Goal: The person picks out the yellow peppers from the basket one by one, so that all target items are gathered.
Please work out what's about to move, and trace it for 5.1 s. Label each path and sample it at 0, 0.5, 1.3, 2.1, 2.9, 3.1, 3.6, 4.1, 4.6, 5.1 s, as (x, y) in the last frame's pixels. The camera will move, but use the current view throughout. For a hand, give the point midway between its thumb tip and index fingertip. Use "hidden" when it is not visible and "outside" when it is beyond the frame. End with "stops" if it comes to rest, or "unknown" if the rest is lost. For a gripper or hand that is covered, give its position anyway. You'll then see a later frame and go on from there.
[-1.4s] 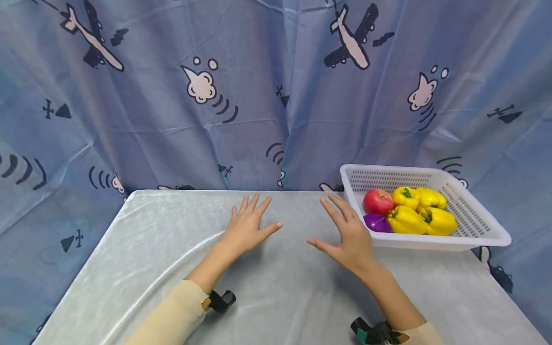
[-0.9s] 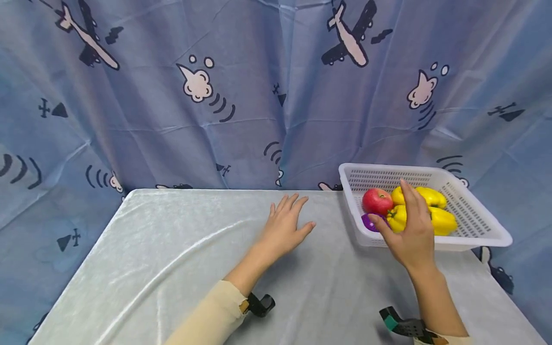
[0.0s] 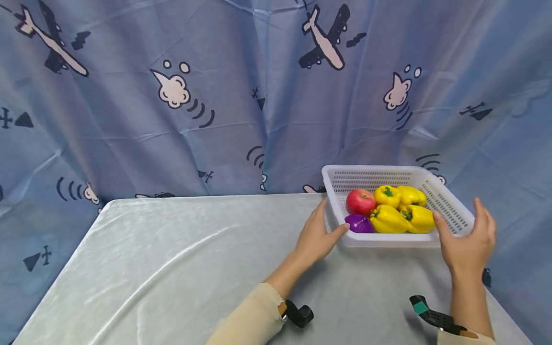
white plastic basket: (400, 207) (400, 207) (398, 208) (358, 205) (310, 201) (297, 201) (273, 204) (270, 207) stops
yellow bell pepper: (418, 219) (418, 219) (417, 220) (380, 216) (337, 211) (325, 212) (303, 216) (300, 219) stops
yellow bell pepper: (389, 220) (389, 220) (386, 221) (350, 220) (305, 216) (293, 216) (271, 218) (268, 221) stops
left hand: (345, 210) (353, 210) (345, 212) (308, 213) (253, 213) (239, 212) (216, 212) (212, 212) (212, 209) (214, 206)
right hand: (467, 207) (477, 216) (478, 227) (437, 220) (388, 208) (376, 209) (352, 215) (346, 218) (346, 216) (342, 210)

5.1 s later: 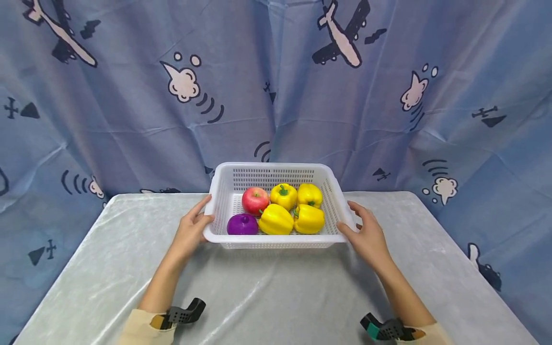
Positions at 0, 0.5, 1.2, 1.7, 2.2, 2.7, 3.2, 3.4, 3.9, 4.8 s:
right hand: (352, 211) (335, 201) (315, 201) (311, 202) (308, 206) (307, 208) (307, 213) stops

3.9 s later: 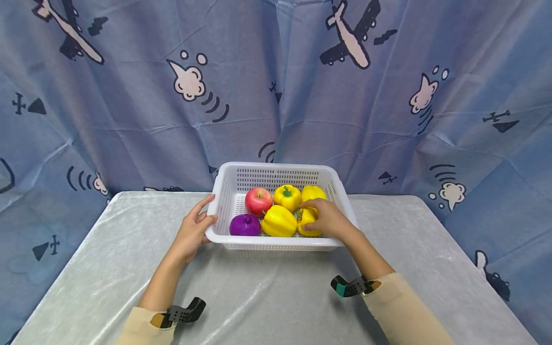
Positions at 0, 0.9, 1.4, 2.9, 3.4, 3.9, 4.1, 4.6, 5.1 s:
yellow bell pepper: (311, 221) (311, 220) (308, 217) (312, 207) (326, 198) (342, 188) (347, 187) (354, 187) (364, 185)
right hand: (310, 217) (312, 215) (312, 210) (320, 196) (336, 188) (352, 179) (358, 178) (366, 179) (377, 179)

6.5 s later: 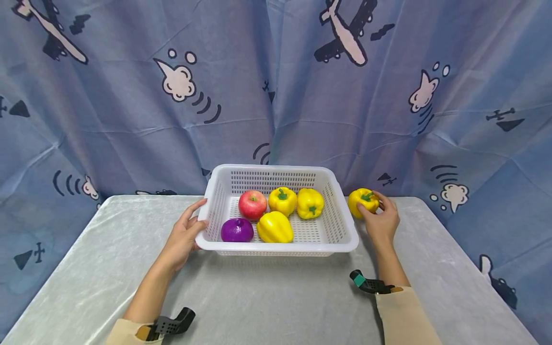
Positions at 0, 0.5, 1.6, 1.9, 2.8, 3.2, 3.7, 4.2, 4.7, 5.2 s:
right hand: (375, 198) (375, 200) (383, 178) (363, 177) (327, 188) (317, 194) (290, 203) (276, 206) (273, 211) (274, 216)

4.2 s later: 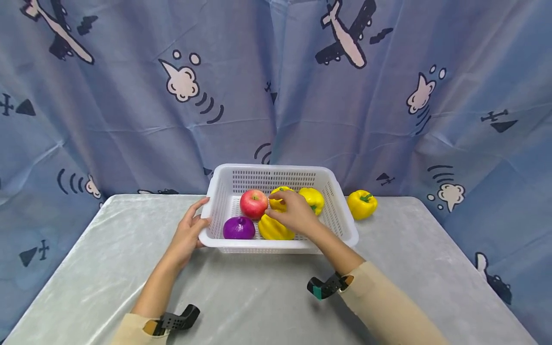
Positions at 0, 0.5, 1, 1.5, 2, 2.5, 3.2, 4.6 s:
yellow bell pepper: (276, 226) (276, 226) (273, 225) (270, 220) (270, 215) (275, 212) (305, 199) (362, 187)
right hand: (277, 205) (275, 210) (276, 215) (278, 213) (277, 206) (283, 206) (316, 192) (377, 182)

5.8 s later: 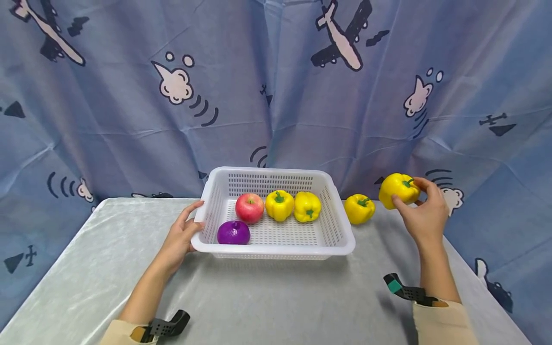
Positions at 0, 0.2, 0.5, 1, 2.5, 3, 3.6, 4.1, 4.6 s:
yellow bell pepper: (398, 191) (399, 194) (398, 197) (394, 204) (388, 210) stops
right hand: (413, 187) (413, 190) (413, 193) (408, 200) (408, 196) (398, 184) (355, 176) (312, 178) (287, 186)

